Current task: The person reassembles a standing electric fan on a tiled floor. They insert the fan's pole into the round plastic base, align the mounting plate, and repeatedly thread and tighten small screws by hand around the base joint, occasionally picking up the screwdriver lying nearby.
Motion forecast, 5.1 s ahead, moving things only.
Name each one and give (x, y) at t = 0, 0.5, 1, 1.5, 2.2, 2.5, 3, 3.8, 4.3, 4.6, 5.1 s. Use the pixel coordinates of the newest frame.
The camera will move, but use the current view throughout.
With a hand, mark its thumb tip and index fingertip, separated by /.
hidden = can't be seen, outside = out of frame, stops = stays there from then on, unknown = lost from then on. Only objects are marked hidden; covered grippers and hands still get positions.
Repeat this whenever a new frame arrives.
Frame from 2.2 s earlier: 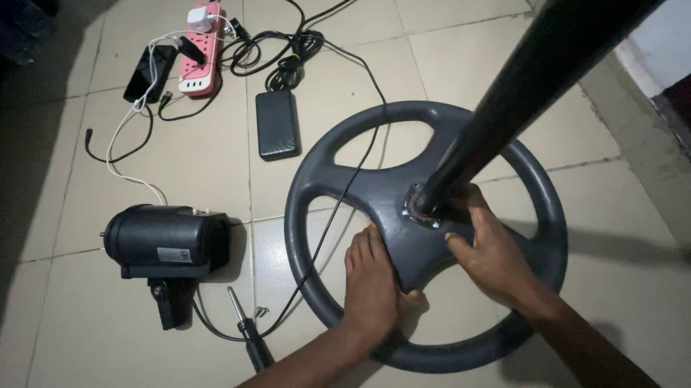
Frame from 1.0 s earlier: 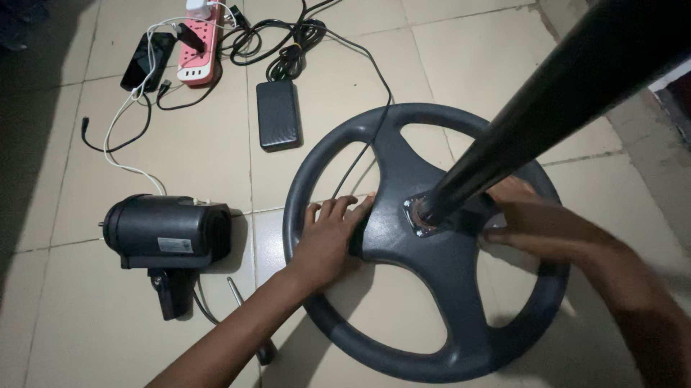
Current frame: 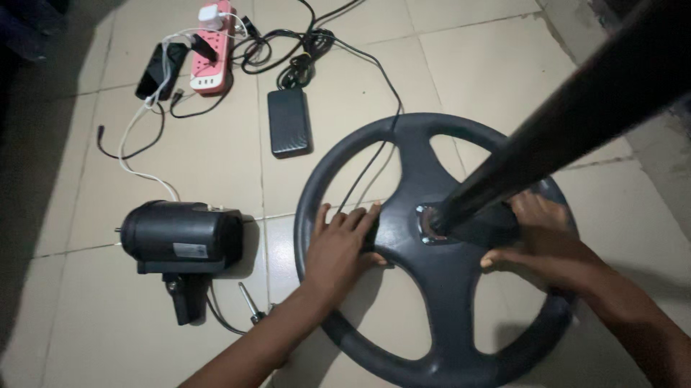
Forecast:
round black fan base with pole: (436, 245) (440, 231) (437, 232) (435, 233) stops
left hand: (383, 264)/(375, 202) (379, 230)/(373, 185) (446, 274)/(395, 208) (428, 273)/(397, 195) (407, 276)/(404, 192) (403, 275)/(398, 197) (392, 269)/(408, 189) (385, 254)/(406, 181) (402, 273)/(407, 182) (404, 271)/(402, 179) (405, 273)/(401, 181)
right hand: (481, 273)/(500, 202) (469, 261)/(508, 210) (455, 263)/(509, 224) (446, 266)/(503, 246) (435, 277)/(493, 241) (428, 275)/(486, 232) (433, 283)/(478, 237) (431, 281)/(460, 251) (454, 227)/(469, 209) (428, 224)/(429, 182) (427, 224)/(422, 199)

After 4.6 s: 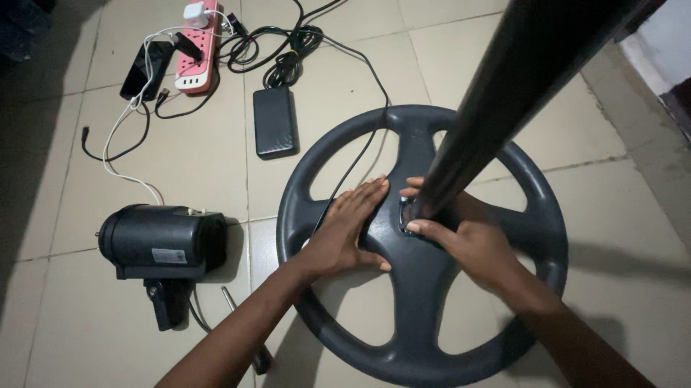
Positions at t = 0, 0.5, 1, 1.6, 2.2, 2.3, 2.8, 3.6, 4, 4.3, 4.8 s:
small silver screw: (257, 311) (257, 311) (257, 311) (257, 311) (257, 311) (257, 311) (257, 312) (299, 289) (383, 276) (430, 236) (414, 233)
black-handled screwdriver: (256, 352) (256, 352) (256, 352) (256, 352) (256, 352) (221, 345) (243, 340) stops
left hand: (389, 275)/(387, 181) (390, 277)/(386, 182) (391, 276)/(388, 183) (339, 284)/(337, 248) (233, 330)/(224, 325) (239, 327)/(229, 321) (253, 319)/(245, 314) (283, 300)/(281, 296) (370, 288)/(364, 274) (402, 279)/(401, 237) (401, 277)/(404, 239)
right hand: (411, 228)/(414, 184) (411, 228)/(407, 202) (424, 233)/(419, 183) (351, 290)/(344, 260) (241, 309)/(242, 306) (246, 306)/(251, 307) (258, 308)/(245, 294) (291, 296)/(288, 288) (388, 278)/(385, 274) (438, 243)/(436, 234) (421, 244)/(420, 236)

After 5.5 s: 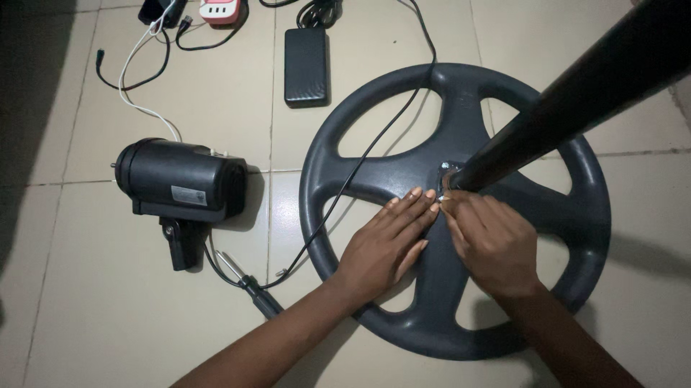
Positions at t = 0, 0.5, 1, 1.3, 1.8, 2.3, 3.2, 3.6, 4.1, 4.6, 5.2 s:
left hand: (426, 247)/(436, 207) (426, 246)/(435, 209) (424, 246)/(431, 209) (428, 247)/(434, 210) (435, 239)/(436, 194) (436, 241)/(436, 187) (437, 251)/(439, 196) (432, 239)/(435, 185) (435, 252)/(438, 194) (437, 260)/(438, 198) (433, 258)/(437, 200)
right hand: (450, 215)/(451, 201) (453, 217)/(443, 197) (452, 215)/(448, 195) (456, 214)/(454, 194) (455, 226)/(456, 197) (449, 233)/(457, 201) (444, 233)/(456, 192) (442, 238)/(455, 199) (440, 235)/(452, 194) (443, 229)/(455, 189) (443, 227)/(454, 190)

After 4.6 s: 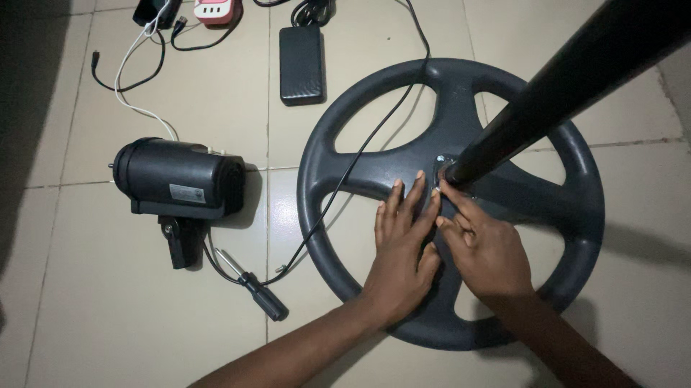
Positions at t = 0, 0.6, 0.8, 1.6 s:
left hand: (434, 252)/(434, 191) (430, 251)/(433, 193) (431, 238)/(431, 182) (427, 239)/(429, 182)

